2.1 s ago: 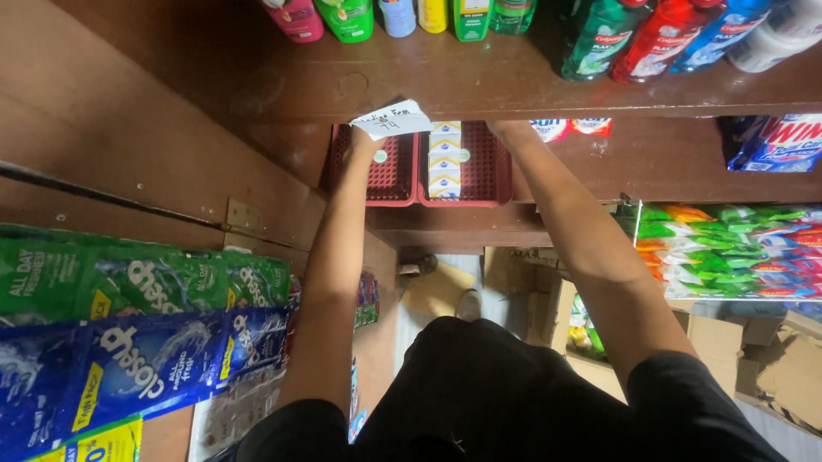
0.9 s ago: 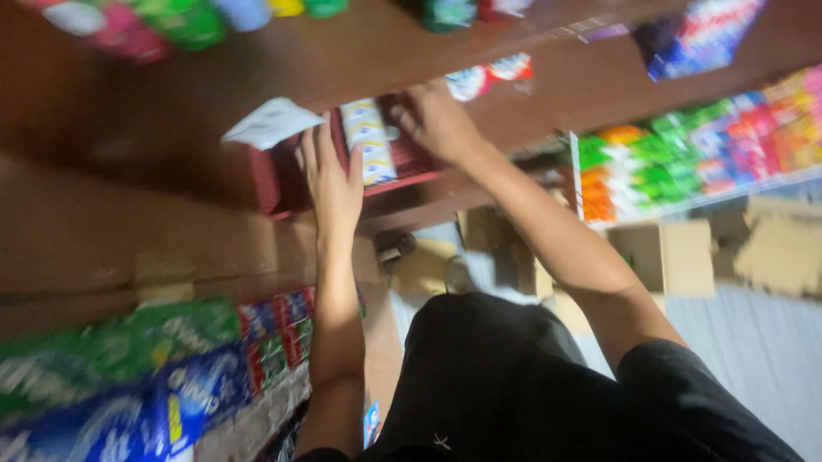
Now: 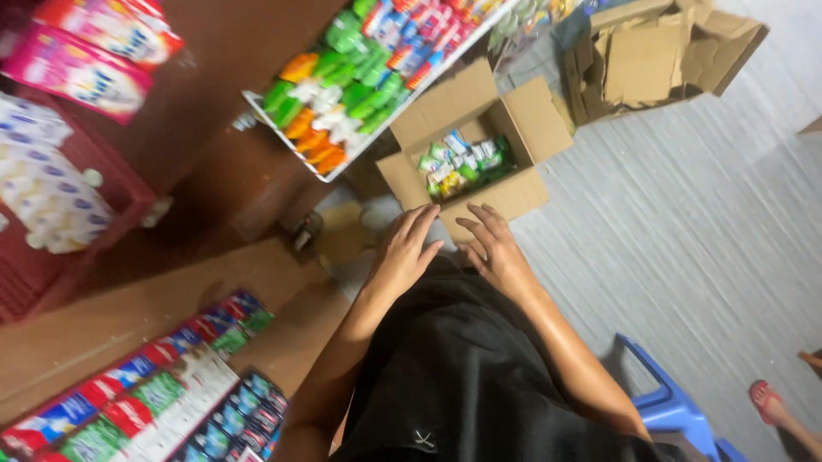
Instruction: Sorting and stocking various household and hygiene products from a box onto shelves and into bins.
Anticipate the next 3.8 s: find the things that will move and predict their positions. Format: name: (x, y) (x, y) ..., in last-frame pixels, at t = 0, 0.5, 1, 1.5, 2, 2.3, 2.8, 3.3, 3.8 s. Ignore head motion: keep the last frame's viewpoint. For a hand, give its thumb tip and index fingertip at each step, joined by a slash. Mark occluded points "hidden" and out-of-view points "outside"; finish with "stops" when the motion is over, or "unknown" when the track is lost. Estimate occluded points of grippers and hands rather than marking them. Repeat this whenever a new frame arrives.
white and gold sachet: hidden hidden (466, 182) (466, 182) (463, 183) (468, 186) (494, 241) (453, 285) (380, 342)
left hand: (441, 242)/(435, 206) (472, 200)/(467, 183) (465, 195)/(461, 184) (473, 191)/(464, 186) (468, 187)/(460, 185) (462, 196)/(460, 196) (475, 246)/(476, 241) (421, 281)/(431, 275) (389, 348)/(379, 317)
right hand: (463, 250)/(459, 221) (491, 205)/(490, 186) (479, 197)/(484, 183) (478, 194)/(481, 176) (475, 197)/(477, 178) (478, 194)/(489, 184) (513, 239)/(507, 236) (485, 271)/(481, 270) (402, 328)/(404, 326)

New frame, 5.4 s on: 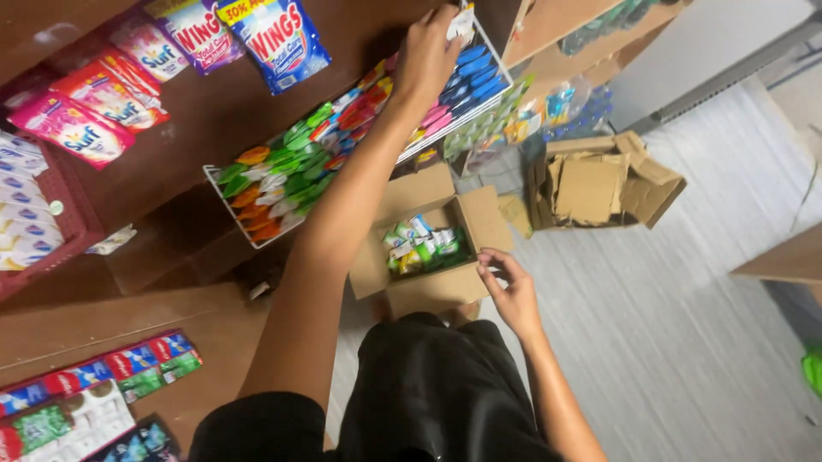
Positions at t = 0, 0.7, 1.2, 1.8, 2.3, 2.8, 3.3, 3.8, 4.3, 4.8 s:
white and gold sachet: (460, 24) (440, 32) hidden hidden hidden hidden hidden (376, 91) stops
white and gold sachet: (408, 219) (408, 219) (408, 219) (408, 219) (395, 253) (387, 245) (426, 260) (430, 239) (434, 227) (427, 227)
left hand: (457, 38)/(454, 11) (422, 43)/(436, 25) (450, 98)/(448, 75) (418, 239)/(414, 231) (406, 237)/(407, 224) (407, 230)/(408, 229) (435, 230)/(433, 230) (439, 260)/(427, 230) (410, 257)/(418, 246) (388, 248)/(398, 237)
right hand: (480, 268)/(483, 251) (490, 259)/(487, 244) (464, 255)/(462, 244) (439, 251)/(441, 236) (443, 250)/(447, 237) (443, 247)/(446, 232) (445, 242)/(451, 224) (449, 262)/(448, 246) (455, 268)/(452, 255) (456, 264)/(461, 268)

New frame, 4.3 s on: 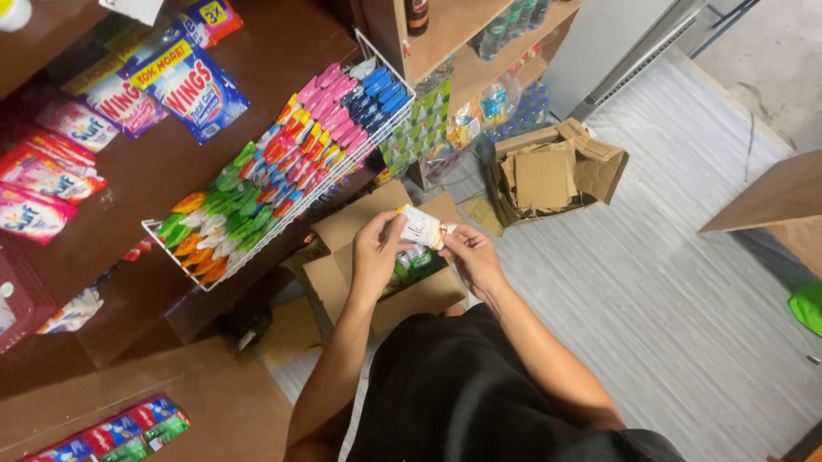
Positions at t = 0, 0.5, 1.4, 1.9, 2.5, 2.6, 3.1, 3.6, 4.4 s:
white and gold sachet: (423, 227) (417, 225) (415, 63) (421, 68) (414, 70) (408, 68) hidden hidden hidden
left hand: (405, 219)/(411, 212) (383, 213)/(392, 207) (416, 71)/(408, 52) (412, 70)/(416, 54) (413, 78)/(407, 68) (408, 83)/(397, 63) (408, 212)/(402, 194) (413, 258)/(410, 246) (424, 271)/(421, 263)
right hand: (446, 237)/(441, 227) (446, 232)/(451, 236) (490, 237)/(488, 228) (493, 229)/(490, 220) (473, 232)/(469, 226) (467, 234)/(462, 228) (426, 258)/(422, 249) (427, 263)/(426, 253) (435, 280)/(436, 260)

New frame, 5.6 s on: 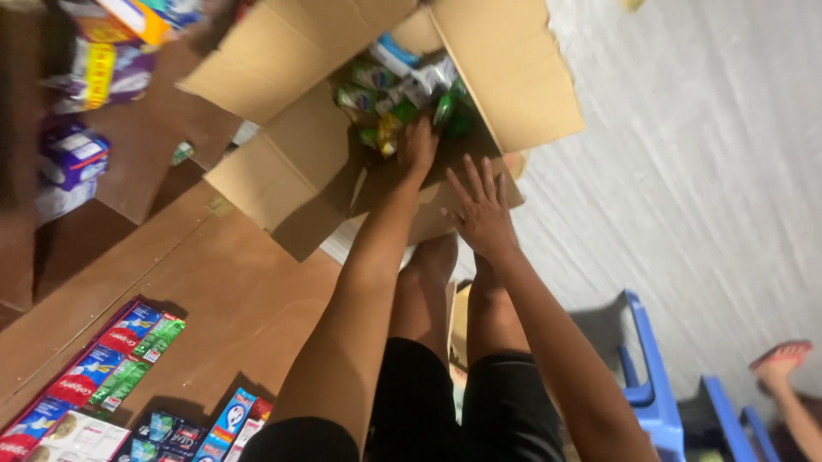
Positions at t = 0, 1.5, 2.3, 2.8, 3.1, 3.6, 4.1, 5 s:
green soap packet: (444, 108) outside outside outside outside outside outside outside
left hand: (426, 135)/(429, 117) outside outside outside outside outside outside outside
right hand: (442, 211)/(449, 169) outside outside outside outside outside outside outside

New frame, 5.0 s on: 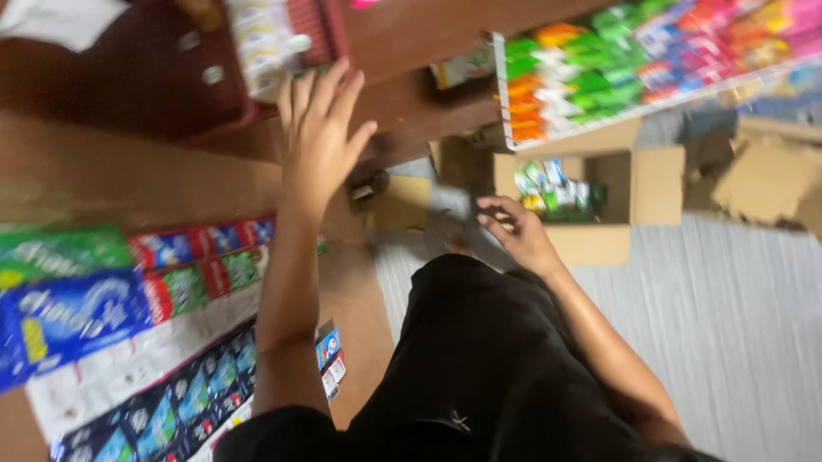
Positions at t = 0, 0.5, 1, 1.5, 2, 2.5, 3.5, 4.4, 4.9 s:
green soap packet: hidden hidden hidden (652, 140) (652, 140) (631, 154) (797, 169) (390, 116) (305, 38)
left hand: (374, 130)/(359, 78) (561, 231)/(571, 199) (608, 224)/(613, 203) (602, 187)/(604, 177) (573, 183)/(572, 175) (587, 174)/(575, 178) (641, 186)/(640, 173) (386, 114)/(368, 82) (314, 48)/(315, 28)
right hand: (483, 221)/(481, 204) (568, 241)/(573, 221) (614, 230)/(619, 215) (601, 198)/(611, 185) (590, 192)/(600, 181) (591, 197)/(600, 184) (662, 199)/(649, 191) (539, 185)/(523, 173) (489, 183)/(480, 171)

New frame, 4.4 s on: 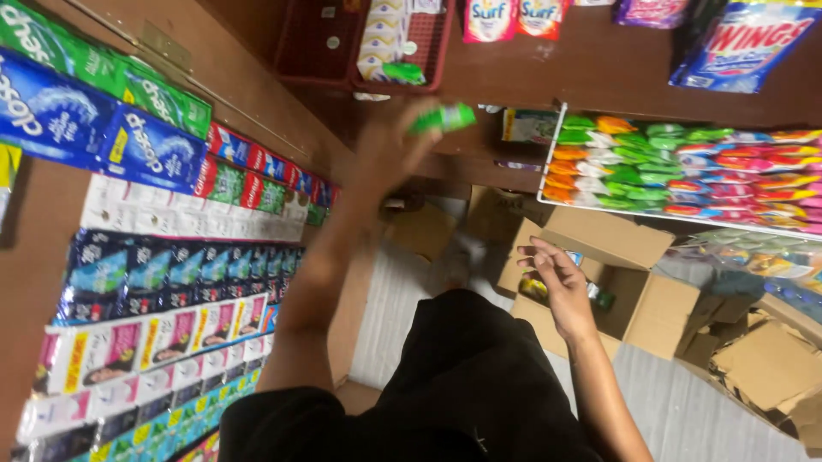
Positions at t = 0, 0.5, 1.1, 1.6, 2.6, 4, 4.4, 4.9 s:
green soap packet: (442, 119) (401, 46) (412, 58) (412, 64) (438, 100) hidden hidden hidden
left hand: (437, 133)/(434, 102) (403, 62)/(412, 49) (418, 88)/(433, 51) (410, 94)/(427, 64) (559, 321)/(589, 300) (596, 283)/(597, 278) (582, 285)/(599, 283) (591, 287)/(598, 281)
right hand: (540, 257)/(531, 241) (497, 236)/(494, 223) (475, 231)/(474, 219) (472, 233)/(469, 223) (564, 315)/(566, 302) (602, 295)/(616, 291) stops

